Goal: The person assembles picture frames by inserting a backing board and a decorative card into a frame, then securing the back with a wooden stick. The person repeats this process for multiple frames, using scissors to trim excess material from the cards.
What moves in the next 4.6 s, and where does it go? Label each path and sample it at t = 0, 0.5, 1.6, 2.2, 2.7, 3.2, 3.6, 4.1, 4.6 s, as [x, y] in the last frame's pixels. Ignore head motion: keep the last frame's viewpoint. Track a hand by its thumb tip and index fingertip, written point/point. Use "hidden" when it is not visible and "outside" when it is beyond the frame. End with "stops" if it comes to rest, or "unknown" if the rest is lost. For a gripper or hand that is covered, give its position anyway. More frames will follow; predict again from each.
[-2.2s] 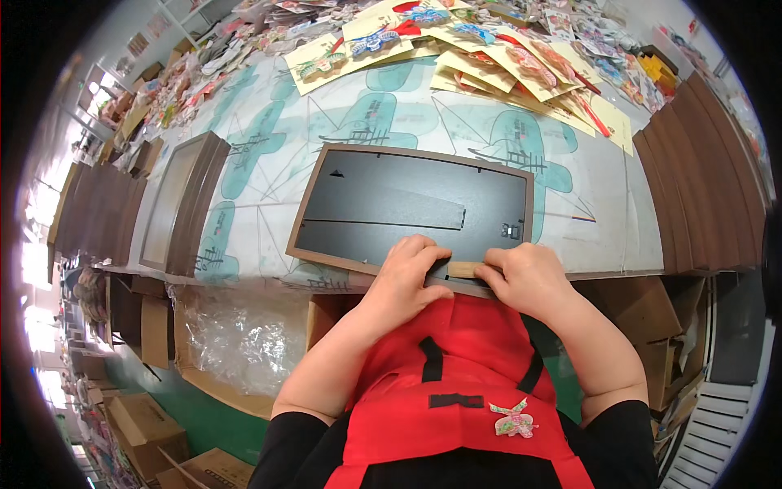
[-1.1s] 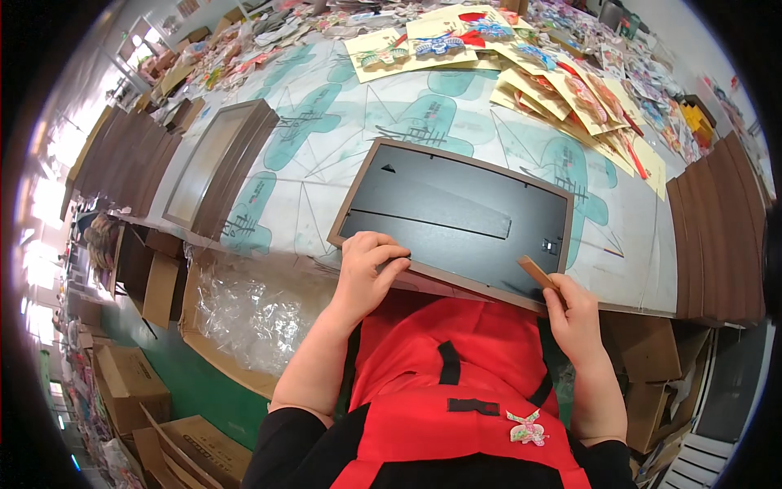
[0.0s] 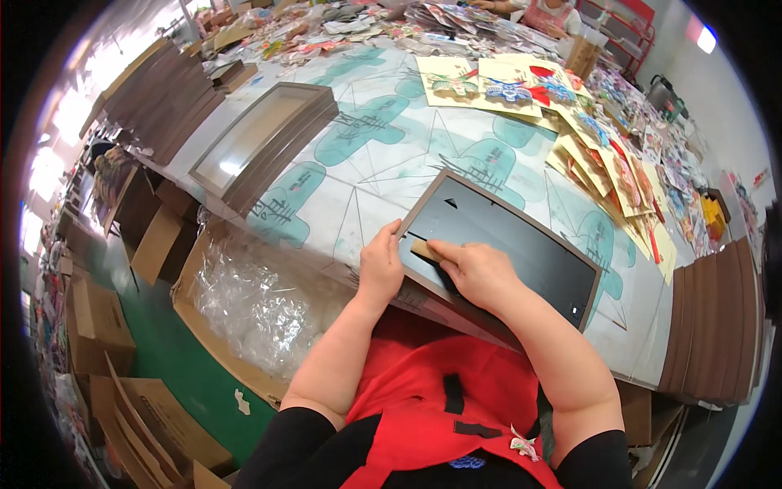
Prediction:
brown wooden picture frame: [499, 253] [494, 251] [499, 255] [498, 263] [499, 262] [503, 259] [485, 245] [477, 239] [451, 237]
black backing board: [501, 252] [497, 251] [499, 255] [499, 262] [499, 262] [503, 259] [486, 244] [477, 239] [451, 237]
flat wooden stick: [429, 251] [414, 245] [491, 217] [561, 267] [562, 261] [586, 261] [616, 312] [569, 303] [487, 313]
left hand: [393, 236]/[398, 221] [397, 240]/[401, 223] [393, 242]/[400, 226] [389, 239]/[396, 220] [388, 238]/[395, 219] [390, 240]/[394, 225] [406, 187]/[399, 165] [456, 350]/[475, 334] [463, 341]/[465, 306]
right hand: [445, 262]/[435, 248] [439, 264]/[430, 242] [496, 240]/[500, 224] [561, 284]/[564, 271] [559, 281]/[567, 269] [582, 271]/[582, 260] [612, 318]/[614, 308] [573, 307]/[574, 306] [494, 310]/[510, 316]

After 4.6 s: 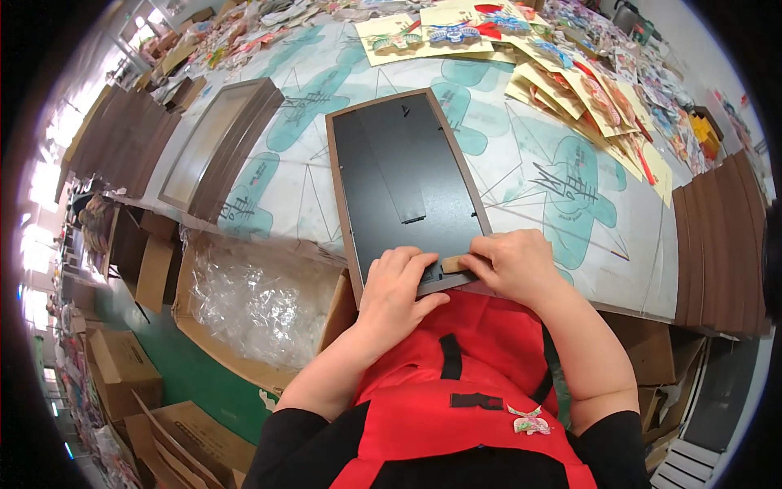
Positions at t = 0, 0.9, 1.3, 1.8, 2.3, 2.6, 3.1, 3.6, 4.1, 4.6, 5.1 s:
brown wooden picture frame: [403, 189] [404, 189] [407, 189] [438, 193] [470, 209] [470, 207] [465, 208] [464, 212] [456, 209] [458, 199] [490, 214]
black backing board: [403, 189] [404, 189] [407, 189] [440, 193] [472, 209] [472, 207] [466, 207] [465, 211] [458, 207] [466, 196] [495, 213]
flat wooden stick: [458, 263] [452, 267] [472, 274] [613, 260] stops
left hand: [441, 297]/[433, 259] [442, 293]/[435, 265] [437, 289]/[433, 268] [386, 231]/[378, 206] [411, 234]/[401, 207] [409, 234]/[401, 209] [414, 161]/[408, 150] [424, 133]/[415, 119] [408, 112]/[406, 112] [352, 226]/[347, 202] [410, 212]/[401, 204]
right hand: [467, 258]/[487, 261] [462, 264]/[482, 259] [501, 261]/[503, 264] [559, 242]/[566, 233] [525, 254]/[542, 235] [532, 254]/[540, 228] [517, 164]/[532, 172] [523, 159]/[529, 171] [550, 155]/[545, 163] [592, 231]/[589, 230] [523, 266]/[547, 240]

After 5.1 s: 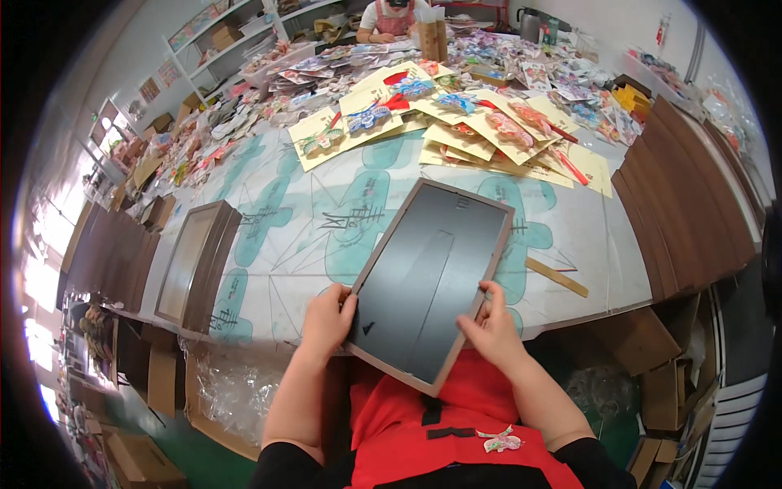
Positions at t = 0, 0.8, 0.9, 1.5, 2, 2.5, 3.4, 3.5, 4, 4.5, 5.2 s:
black backing board: [430, 279] [426, 266] [424, 267] [422, 267] [368, 221] [273, 259] [283, 266] stops
red goldfish card with tassel: [534, 120] [534, 120] [534, 120] [534, 120] [534, 120] [534, 120] [538, 104] [549, 100] [679, 276] [580, 322] [452, 307]
left hand: [355, 299]/[348, 294] [409, 303]/[394, 268] [417, 306]/[402, 269] [408, 283]/[403, 264] [316, 256]/[327, 233] [244, 263]/[256, 259] [274, 343]/[265, 325] [285, 341]/[277, 324] [415, 308]/[410, 273] [460, 333]/[468, 334] [439, 379]/[420, 360]
right hand: [465, 318]/[482, 286] [480, 281]/[486, 267] [481, 279]/[486, 268] [481, 277]/[484, 268] [483, 279]/[484, 271] [516, 241]/[517, 231] [564, 120]/[565, 104] [581, 110]/[582, 96] [732, 160]/[728, 170] [636, 235]/[584, 220] [500, 327]/[497, 308]

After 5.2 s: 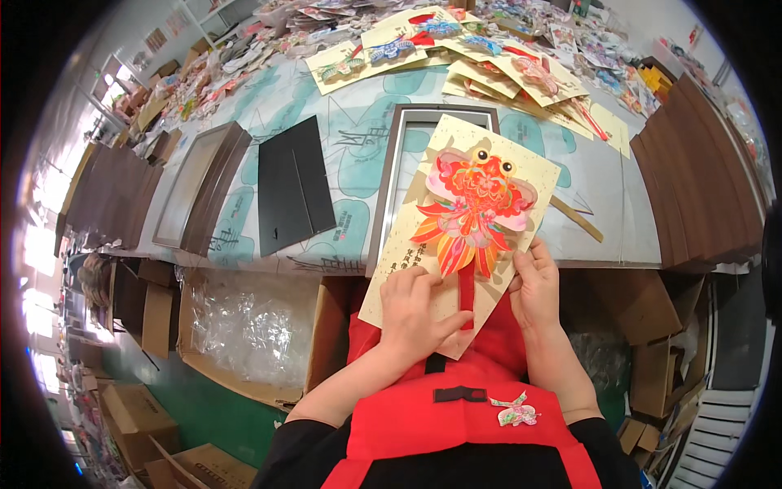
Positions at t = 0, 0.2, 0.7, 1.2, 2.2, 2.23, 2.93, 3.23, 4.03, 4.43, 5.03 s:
red goldfish card with tassel: [468, 226] [461, 231] [450, 218] [461, 187] [415, 204] [419, 203] [442, 190] [420, 209] [438, 210] [451, 197] [451, 197]
left hand: [451, 300]/[433, 276] [455, 293]/[449, 282] [426, 289]/[411, 258] [300, 316]/[285, 298] [351, 252]/[335, 227] [350, 253]/[329, 229] [346, 274]/[342, 264] [362, 246]/[364, 220] [345, 287]/[341, 256] [382, 397]/[395, 388] [401, 372]/[395, 365]
right hand: [517, 251]/[515, 232] [513, 253]/[513, 229] [503, 250]/[501, 223] [523, 219]/[521, 195] [474, 233]/[468, 208] [476, 232]/[471, 206] [497, 221]/[491, 198] [480, 234]/[474, 209] [491, 209]/[487, 187] [526, 199]/[534, 172] [447, 334]/[441, 327]

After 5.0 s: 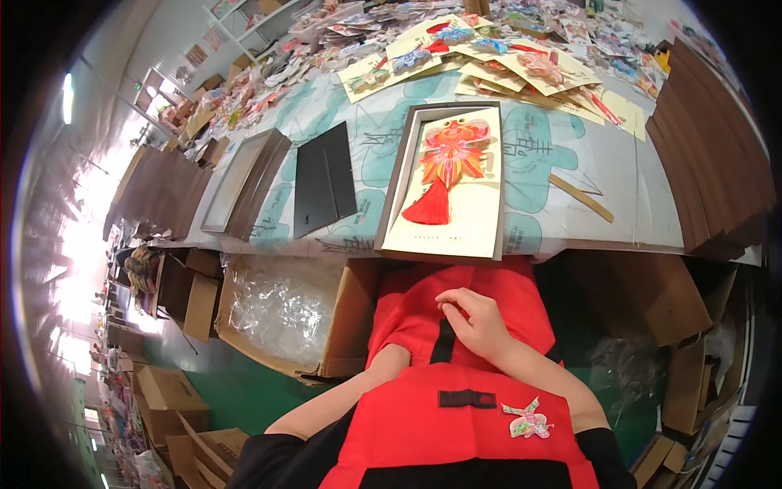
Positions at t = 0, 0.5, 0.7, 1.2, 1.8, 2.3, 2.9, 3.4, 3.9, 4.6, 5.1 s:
red goldfish card with tassel: [450, 178] [450, 178] [450, 178] [450, 178] [447, 179] [481, 220] [380, 132] [336, 55] [366, 41] [362, 53] [330, 70]
red-handled scissors: hidden hidden hidden [434, 332] [541, 255] [565, 247] [567, 247] [522, 258] [471, 242] [458, 240] [441, 235]
left hand: [414, 354]/[411, 349] [419, 356]/[416, 350] [393, 372]/[389, 365] [415, 327]/[414, 318] [432, 261]/[433, 245] [435, 286]/[431, 278] [341, 179]/[350, 170] [248, 78]/[270, 62] [255, 59]/[283, 50] [250, 73]/[280, 61] [227, 98]/[252, 84]
right hand: [448, 307]/[442, 300] [430, 339]/[425, 334] [433, 341]/[429, 335] [453, 338]/[446, 317] [523, 272]/[532, 242] [524, 266]/[544, 242] [540, 257]/[554, 217] [513, 281]/[521, 238] [480, 305]/[488, 248] [465, 287]/[468, 254] [451, 279]/[452, 251]

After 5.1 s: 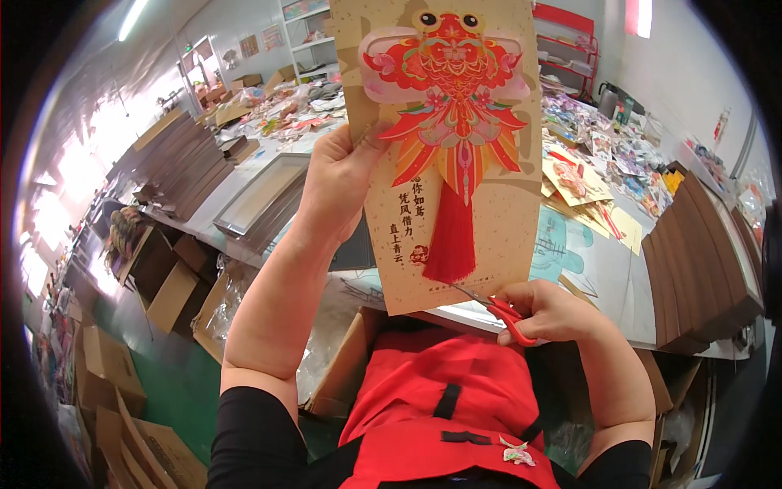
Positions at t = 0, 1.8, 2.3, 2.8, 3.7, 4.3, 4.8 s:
red goldfish card with tassel: [450, 141] [453, 265] stops
red-handled scissors: [495, 308] [463, 374] [459, 386] [455, 388] hidden hidden hidden
left hand: [382, 123]/[402, 122] [431, 353]/[451, 300] [428, 367]/[461, 333] [430, 385]/[433, 376] [418, 417]/[429, 395] [398, 416]/[393, 406] [397, 412]/[395, 411]
right hand: [499, 344]/[496, 322] [470, 395]/[454, 384] [468, 399]/[451, 386] [478, 397]/[455, 381] [475, 374]/[468, 367] [455, 396]/[448, 390] [451, 398]/[445, 391]

